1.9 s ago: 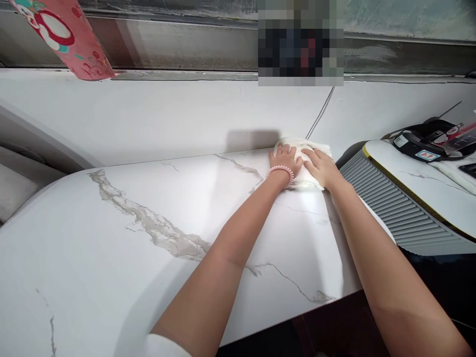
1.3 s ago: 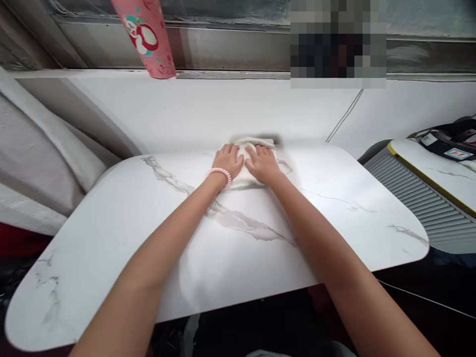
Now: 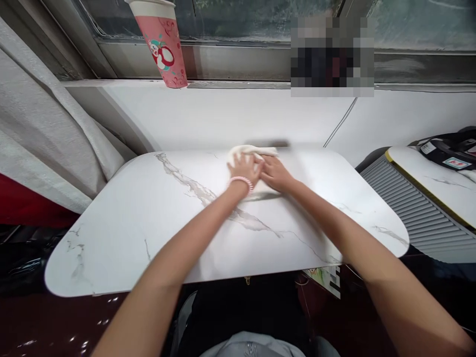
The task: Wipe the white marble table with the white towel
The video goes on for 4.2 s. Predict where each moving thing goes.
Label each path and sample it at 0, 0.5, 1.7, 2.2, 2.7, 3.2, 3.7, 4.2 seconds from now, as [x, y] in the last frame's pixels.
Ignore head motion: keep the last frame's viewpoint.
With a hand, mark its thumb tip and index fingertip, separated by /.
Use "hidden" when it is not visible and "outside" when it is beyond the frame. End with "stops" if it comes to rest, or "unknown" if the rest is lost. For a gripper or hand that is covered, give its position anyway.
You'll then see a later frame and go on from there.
white towel: [257, 172] [359, 191] [128, 220] [270, 196] [363, 216] [213, 246] [97, 274] [160, 265]
left hand: [261, 164]/[253, 156] [368, 191]/[360, 182] unknown
right hand: [257, 171]/[252, 159] [358, 195]/[354, 180] [135, 215]/[129, 201] [272, 194]/[264, 179] [364, 218]/[359, 202] [208, 251]/[218, 219] [86, 278]/[103, 241] [155, 273]/[159, 239]

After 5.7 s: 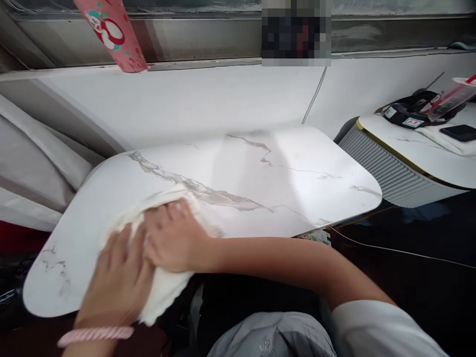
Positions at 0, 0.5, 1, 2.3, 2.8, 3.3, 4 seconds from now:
white towel: [151, 250] [78, 246] [189, 189] [202, 177] [105, 205] [151, 172] [304, 139]
right hand: [145, 240]/[150, 210] [64, 229]/[75, 217] [189, 178]/[184, 166] [199, 166]/[198, 156] [100, 194]/[98, 186] [147, 161]/[148, 154] [307, 133]/[301, 126]

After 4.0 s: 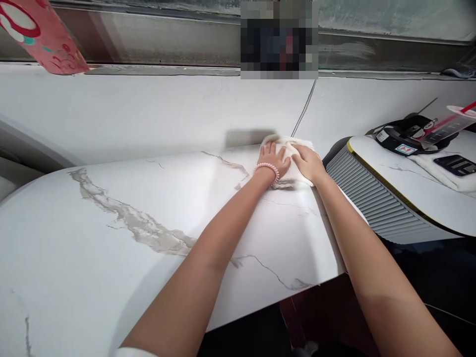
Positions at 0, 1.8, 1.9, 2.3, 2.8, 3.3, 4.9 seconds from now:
white towel: [289, 162] [69, 188] [89, 184] [179, 168] [267, 161] [276, 161] [171, 182]
right hand: [292, 155]/[287, 146] [70, 174]/[72, 165] [86, 171]/[86, 161] [181, 156]/[175, 147] [271, 151]/[265, 143] [287, 150]/[281, 144] [172, 169]/[177, 168]

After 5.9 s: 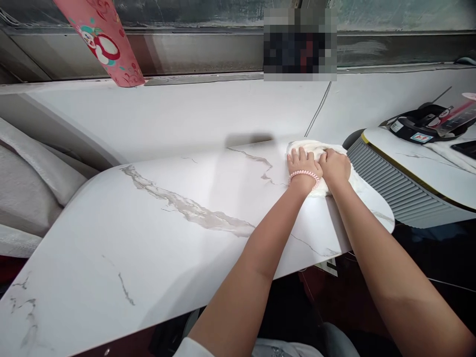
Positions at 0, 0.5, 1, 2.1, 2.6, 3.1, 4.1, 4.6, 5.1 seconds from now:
white towel: [318, 169] [230, 171] [109, 214] [349, 199] [231, 211] [52, 295] [353, 208] [175, 261] [63, 278]
left hand: [314, 162]/[309, 155] [218, 160]/[216, 157] [89, 212]/[94, 209] [343, 186]/[338, 178] [219, 200]/[218, 188] [47, 314]/[56, 293] [349, 209]/[342, 191] [163, 264]/[169, 239] unknown
right hand: [326, 155]/[322, 156] [228, 160]/[231, 155] [87, 208]/[104, 192] [349, 185]/[347, 174] [223, 195]/[224, 182] [26, 293]/[24, 271] [353, 199]/[351, 188] [161, 249]/[164, 225] [36, 263]/[48, 245]

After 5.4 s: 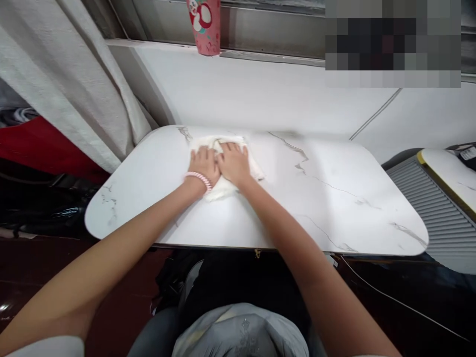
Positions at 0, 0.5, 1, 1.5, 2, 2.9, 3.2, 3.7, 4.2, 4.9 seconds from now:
white towel: [222, 166] [364, 187] [315, 165] [182, 164] [200, 146] [357, 162] [336, 156] [209, 145] [176, 161] [371, 186]
left hand: [216, 162]/[214, 153] [361, 178]/[356, 168] [312, 158]/[310, 151] [173, 161]/[175, 152] [193, 140]/[194, 133] [354, 156]/[352, 148] [334, 150]/[333, 143] [200, 137]/[200, 130] [171, 160]/[163, 154] [370, 184]/[363, 169]
right hand: [219, 154]/[219, 146] [369, 175]/[366, 167] [319, 155]/[320, 149] [173, 149]/[179, 143] [196, 135]/[197, 129] [359, 153]/[356, 145] [340, 147]/[340, 142] [204, 133]/[211, 127] [173, 150]/[166, 142] [376, 178]/[372, 169]

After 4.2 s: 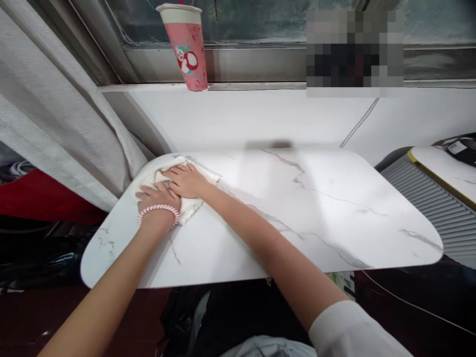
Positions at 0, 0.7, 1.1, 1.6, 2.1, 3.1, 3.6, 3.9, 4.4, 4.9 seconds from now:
white towel: [175, 190] [373, 192] [307, 208] [147, 210] [229, 209] [297, 250] [118, 269] [112, 254] [238, 219] [375, 213]
left hand: [170, 190]/[162, 184] [372, 190]/[361, 176] [303, 205]/[297, 189] [135, 218]/[137, 223] [241, 211]/[231, 193] [282, 248]/[280, 222] unknown
right hand: [171, 180]/[164, 173] [376, 183]/[370, 174] [307, 192]/[306, 181] [141, 193]/[143, 184] [227, 195]/[217, 185] [293, 233]/[295, 213] [103, 259]/[116, 231] [93, 245]/[103, 223] [237, 212]/[233, 194] [384, 202]/[379, 191]

